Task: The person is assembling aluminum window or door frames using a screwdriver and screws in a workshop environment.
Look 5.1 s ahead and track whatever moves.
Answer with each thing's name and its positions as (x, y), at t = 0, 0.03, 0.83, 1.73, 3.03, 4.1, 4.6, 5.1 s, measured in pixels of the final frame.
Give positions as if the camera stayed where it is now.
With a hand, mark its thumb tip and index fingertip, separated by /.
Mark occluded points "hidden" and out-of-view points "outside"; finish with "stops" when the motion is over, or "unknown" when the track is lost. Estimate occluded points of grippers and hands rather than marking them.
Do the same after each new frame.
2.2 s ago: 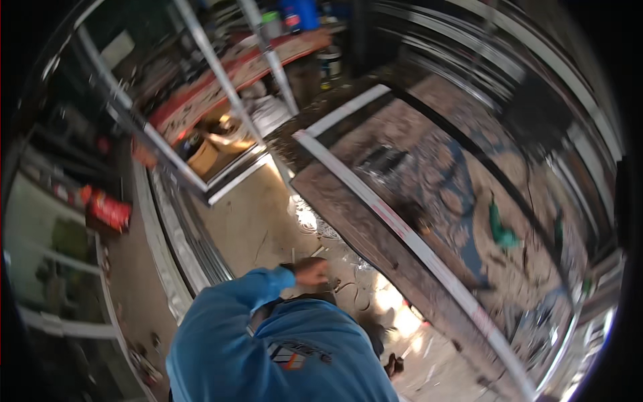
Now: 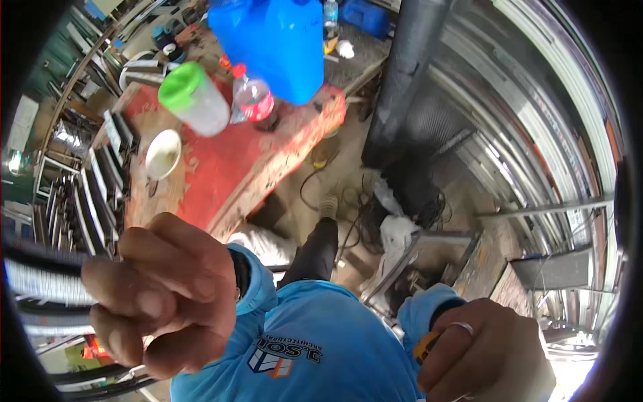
yellow and black handled screwdriver: (426, 347) (440, 314) outside outside outside outside outside outside
left hand: (180, 384)/(140, 360) (189, 323)/(141, 272) outside outside outside outside outside outside
right hand: outside/(468, 397) (497, 381)/(483, 370) outside (283, 37)/(283, 41) (303, 43)/(303, 45) (293, 50)/(288, 52) (300, 27)/(298, 29) outside

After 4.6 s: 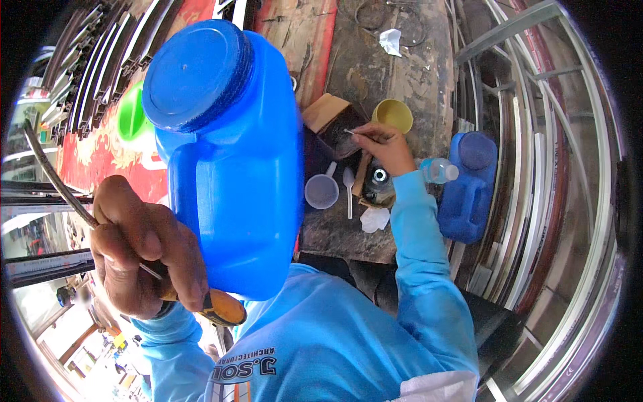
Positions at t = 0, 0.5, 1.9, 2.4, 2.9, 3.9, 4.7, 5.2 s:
yellow and black handled screwdriver: (173, 285) (166, 320) (98, 290) (93, 307) (113, 343) outside outside outside
small silver screw: (349, 131) hidden hidden hidden hidden outside hidden hidden
long aluminum profile with red-printed white film: hidden hidden (156, 374) (156, 374) (156, 374) (156, 374) (156, 374) outside
left hand: (99, 236)/(138, 237) (208, 359)/(223, 322) (100, 311)/(101, 308) (103, 326)/(104, 326) (124, 360)/(125, 361) outside outside outside
right hand: (356, 141)/(354, 136) (432, 253)/(414, 266) (96, 291)/(96, 287) (90, 305)/(92, 304) (110, 342)/(112, 342) (160, 401)/(162, 401) outside outside

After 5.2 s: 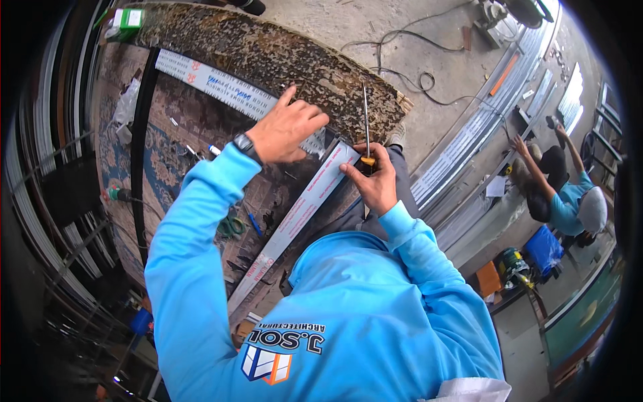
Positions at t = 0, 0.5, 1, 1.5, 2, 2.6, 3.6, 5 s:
yellow and black handled screwdriver: (368, 155) (361, 167) (352, 173) (344, 175) (349, 172) (368, 154) (375, 150) (409, 224)
long aluminum profile with red-printed white film: (278, 243) (269, 253) (266, 260) (264, 260) (267, 257) (269, 257) (271, 254) (268, 249)
left hand: (301, 150)/(326, 119) (301, 152)/(333, 124) (302, 154)/(335, 128) (302, 155)/(335, 129) (302, 155)/(336, 129) (305, 164)/(337, 136) (314, 157)/(345, 133) (329, 180)/(326, 164)
right hand: (344, 166)/(361, 147) (332, 182)/(346, 163) (325, 183)/(335, 174) (319, 184)/(330, 175) (323, 182)/(334, 171) (340, 161)/(348, 154) (348, 155)/(360, 148) (415, 236)/(420, 219)

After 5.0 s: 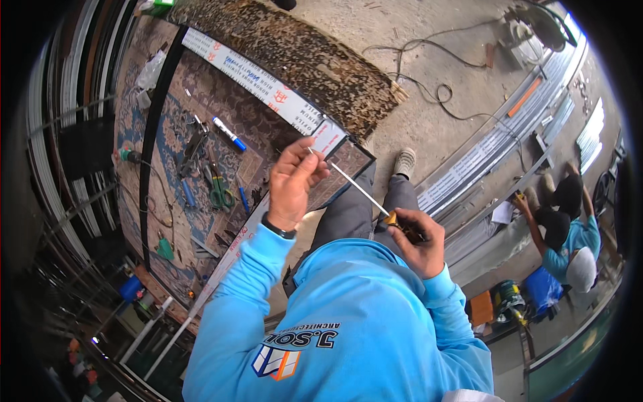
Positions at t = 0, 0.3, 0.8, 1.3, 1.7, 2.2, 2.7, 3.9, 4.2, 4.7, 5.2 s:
yellow and black handled screwdriver: (389, 215) (399, 220) (400, 212) (388, 205) (386, 199) (384, 198) (374, 197) (375, 197) (375, 196) (376, 195) (378, 187)
small silver screw: (310, 151) (336, 161) (334, 159) (320, 152) (318, 154) hidden hidden hidden hidden hidden hidden
left hand: (311, 155)/(310, 141) (335, 164)/(333, 155) (335, 162)/(333, 151) (323, 159)/(327, 155) (318, 162)/(327, 159) (289, 136)/(309, 106) (291, 140)/(313, 112) (296, 138)/(317, 107) (301, 137)/(319, 105) (304, 136)/(322, 104) (302, 130)/(320, 101)
right hand: (394, 229)/(401, 212) (404, 234)/(411, 218) (405, 224)/(410, 209) (394, 217)/(397, 201) (392, 213)/(396, 197) (390, 209)/(394, 193) (381, 205)/(379, 195) (376, 198)/(377, 208) (381, 193)/(378, 202) (383, 189)/(378, 206) (381, 179)/(376, 193)

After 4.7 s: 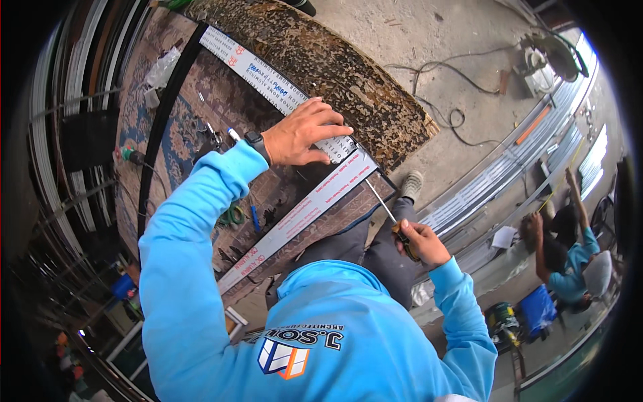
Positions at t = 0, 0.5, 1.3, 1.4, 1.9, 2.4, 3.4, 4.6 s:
yellow and black handled screwdriver: (396, 225) (398, 217) (396, 215) (398, 216) (399, 210) (395, 215) stops
right hand: (404, 220)/(396, 236) (403, 211)/(395, 223) (406, 207)/(396, 222) (403, 208)/(395, 221) (402, 211)/(402, 213) (403, 208)/(391, 228) (402, 213)/(394, 226) (397, 213)/(386, 230)

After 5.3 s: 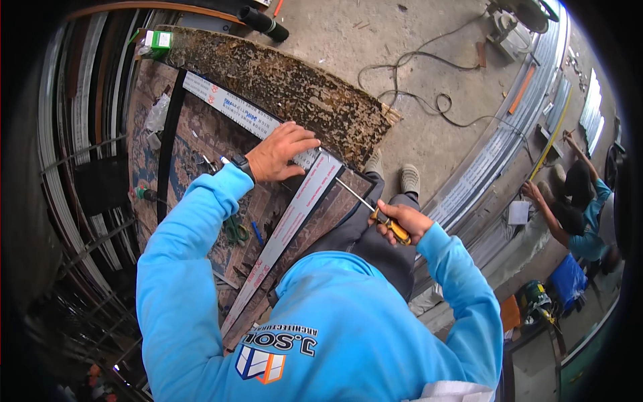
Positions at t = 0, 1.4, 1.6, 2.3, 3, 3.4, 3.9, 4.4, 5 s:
yellow and black handled screwdriver: (375, 212) (373, 213) (376, 210) (375, 212) (372, 214) (372, 213) (375, 203) (329, 245) hidden
short aluminum rail with printed white film and blue handwriting: (241, 112) (240, 114) (240, 113) (243, 116) (242, 117) (243, 116) (241, 115) (235, 125) (235, 125)
left hand: (300, 173)/(319, 144) (299, 171)/(319, 142) (298, 173)/(318, 144) (298, 174)/(318, 146) (297, 176)/(318, 147) (298, 175)/(321, 149) (301, 164)/(319, 139) (347, 257)/(338, 242) (313, 348)/(308, 339)
right hand: (379, 206)/(373, 220) (378, 210)/(376, 222) (381, 211)/(381, 207) (377, 213)/(376, 216) (377, 209)/(377, 211) (378, 210)/(367, 221) (379, 202)/(371, 208) (331, 270)/(314, 254) outside

